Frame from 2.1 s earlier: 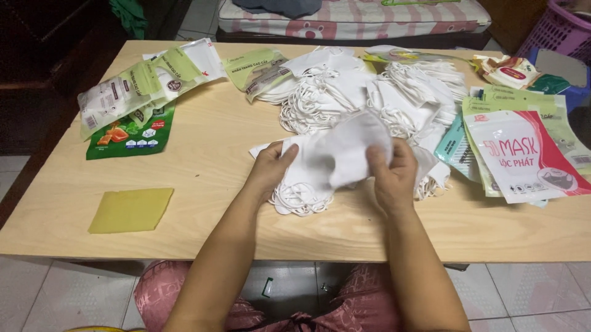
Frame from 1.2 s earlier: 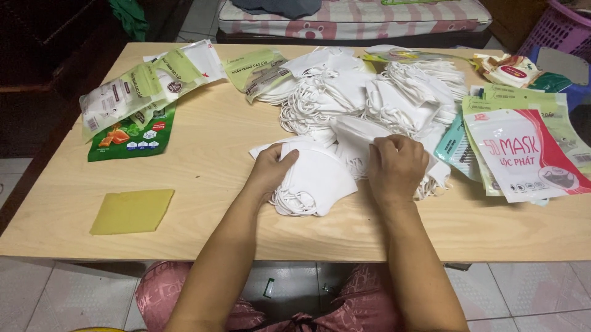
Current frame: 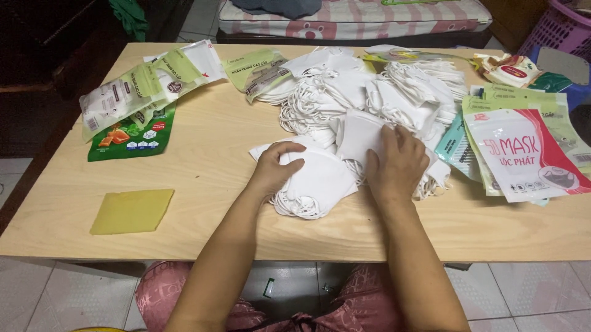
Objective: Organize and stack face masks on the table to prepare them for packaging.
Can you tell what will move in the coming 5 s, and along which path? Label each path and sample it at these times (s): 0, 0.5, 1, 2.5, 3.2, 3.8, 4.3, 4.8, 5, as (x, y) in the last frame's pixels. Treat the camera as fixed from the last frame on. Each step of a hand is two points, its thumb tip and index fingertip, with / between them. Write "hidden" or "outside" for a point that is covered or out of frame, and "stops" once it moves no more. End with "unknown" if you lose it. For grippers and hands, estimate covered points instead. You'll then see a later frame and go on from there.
left hand: (304, 161)/(303, 147) (302, 161)/(303, 154) (306, 158)/(302, 159) (303, 158)/(300, 162) (301, 151)/(301, 160) (299, 155)/(295, 162) (300, 154)/(295, 164) (306, 156)/(301, 159) (307, 157)/(302, 158)
right hand: (374, 154)/(385, 130) (391, 137)/(388, 139) (347, 156)/(349, 149) (361, 149)/(370, 140) (394, 139)/(396, 138) (359, 186)/(349, 148) (362, 152)/(355, 142) (369, 195)/(380, 158) (401, 195)/(416, 157)

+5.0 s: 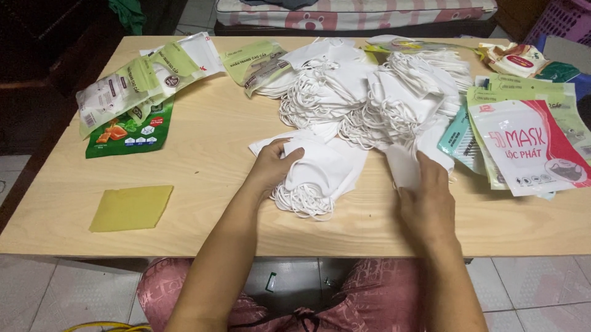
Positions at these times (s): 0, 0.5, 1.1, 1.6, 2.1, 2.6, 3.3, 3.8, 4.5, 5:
stack of white face masks: (316, 173) (309, 177) (314, 178) (315, 176) (313, 173) (345, 169) (344, 190) stops
small stack of white face masks: hidden hidden hidden hidden hidden hidden (293, 127) (282, 144) (292, 153) (298, 163)
white face mask: (404, 166) (323, 165) hidden hidden hidden hidden hidden hidden hidden hidden
white face mask: hidden hidden hidden hidden hidden hidden hidden (352, 169) (346, 158) hidden
left hand: (308, 152)/(303, 154) (282, 123)/(312, 142) (308, 154)/(302, 153) (309, 152)/(303, 152) (294, 146)/(287, 145) (317, 149)/(304, 147) (273, 111)/(270, 107) (267, 128)/(261, 122) (276, 145)/(281, 139) (287, 143)/(282, 138)
right hand: (404, 190)/(420, 151) (340, 160)/(341, 143) (357, 160)/(362, 145) (404, 133)/(412, 123) (366, 146)/(374, 139) (369, 149)/(386, 134) (343, 141)/(344, 126) (353, 170)/(354, 143) (361, 128)/(364, 120) (332, 137)/(336, 125)

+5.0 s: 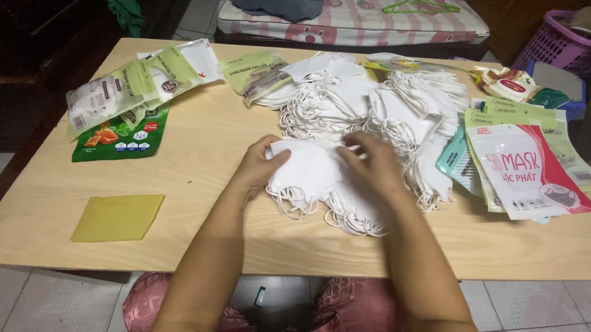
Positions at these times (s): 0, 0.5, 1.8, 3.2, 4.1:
small stack of white face masks: (301, 173) (296, 174) (282, 171) (281, 185) (290, 175)
left hand: (291, 154)/(287, 148) (281, 158)/(288, 151) (269, 139)/(265, 129) (294, 159)/(290, 154) (276, 153)/(276, 133)
right hand: (338, 150)/(342, 138) (363, 173)/(361, 165) (347, 144)/(349, 139) (306, 164)/(312, 157) (354, 183)/(354, 176)

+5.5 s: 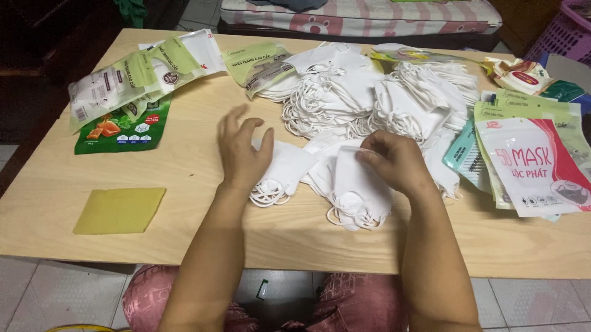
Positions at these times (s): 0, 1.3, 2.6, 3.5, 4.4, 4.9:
bunch of white face masks: hidden (304, 157) (299, 154) (302, 167) (295, 167) (301, 167)
white face mask: (360, 184) (325, 171) hidden hidden hidden hidden
white face mask: hidden hidden (360, 185) (316, 164) hidden hidden
white face mask: hidden hidden hidden hidden (343, 173) (355, 165)
left hand: (269, 130)/(260, 123) (293, 149)/(297, 123) (287, 136)/(291, 133) (303, 147)/(302, 149) (295, 134)/(303, 141) (295, 141)/(299, 148)
right hand: (362, 157)/(363, 151) (337, 150)/(341, 142) (361, 157)/(363, 143) (338, 142)/(341, 131) (357, 144)/(361, 133) (364, 131)/(369, 126)

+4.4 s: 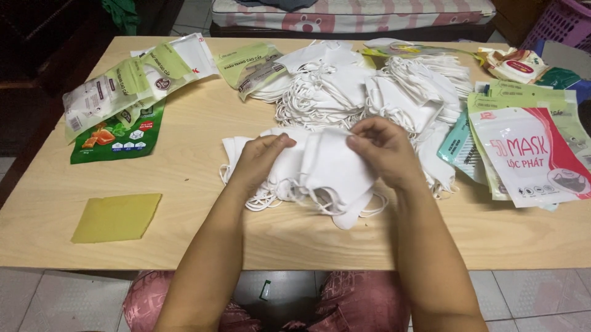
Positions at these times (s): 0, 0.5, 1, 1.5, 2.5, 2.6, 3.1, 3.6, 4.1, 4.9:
bunch of white face masks: (288, 166) (295, 166) (295, 160) (281, 154) (285, 156) (285, 155) (284, 159) (295, 168) stops
white face mask: (336, 170) (347, 161) hidden hidden hidden hidden hidden hidden hidden hidden
left hand: (286, 134)/(295, 140) (287, 141)/(292, 147) (283, 141)/(282, 134) (263, 138)/(268, 123) (271, 140)/(272, 128) (271, 140)/(273, 131) (267, 141)/(273, 133) (279, 145)/(281, 143) (270, 135)/(269, 137) (283, 144)/(279, 134)
right hand: (349, 141)/(352, 129) (355, 127)/(360, 122) (335, 139)/(335, 128) (347, 162)/(346, 151) (338, 166)/(339, 154) (338, 166)/(339, 159) (352, 148)/(355, 144) (340, 154)/(337, 136) (358, 144)/(353, 140) (318, 151)/(332, 120)

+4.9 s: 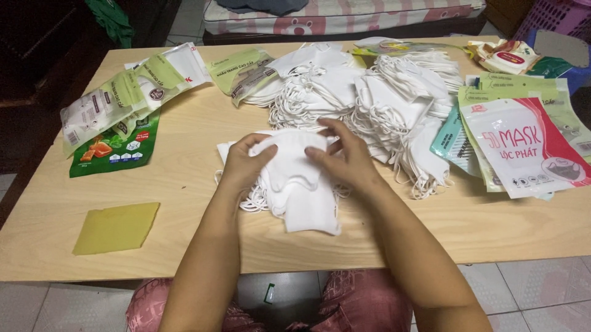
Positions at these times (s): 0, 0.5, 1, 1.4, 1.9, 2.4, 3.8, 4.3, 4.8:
bunch of white face masks: (286, 168) (269, 152) (267, 149) (281, 175) (287, 176) (282, 166) (276, 163) (277, 170) (276, 161)
white face mask: (311, 210) (311, 210) (308, 201) (303, 161) (309, 167) hidden hidden hidden hidden
white face mask: hidden hidden hidden hidden hidden hidden (326, 162) (292, 149) hidden
left hand: (276, 147)/(272, 138) (248, 135)/(241, 127) (242, 136)/(242, 126) (269, 135)/(279, 138) (295, 158)/(288, 147) (264, 147)/(264, 139) (264, 139)/(260, 137) (255, 129)/(266, 135) (262, 136)/(260, 136)
right hand: (310, 153)/(323, 121) (301, 204)/(289, 174) (314, 186)/(311, 164) (316, 142)/(322, 139) (325, 136)/(329, 135) (347, 161)/(347, 144) (337, 146)/(338, 142) (318, 142)/(323, 136) (320, 157)/(325, 139)

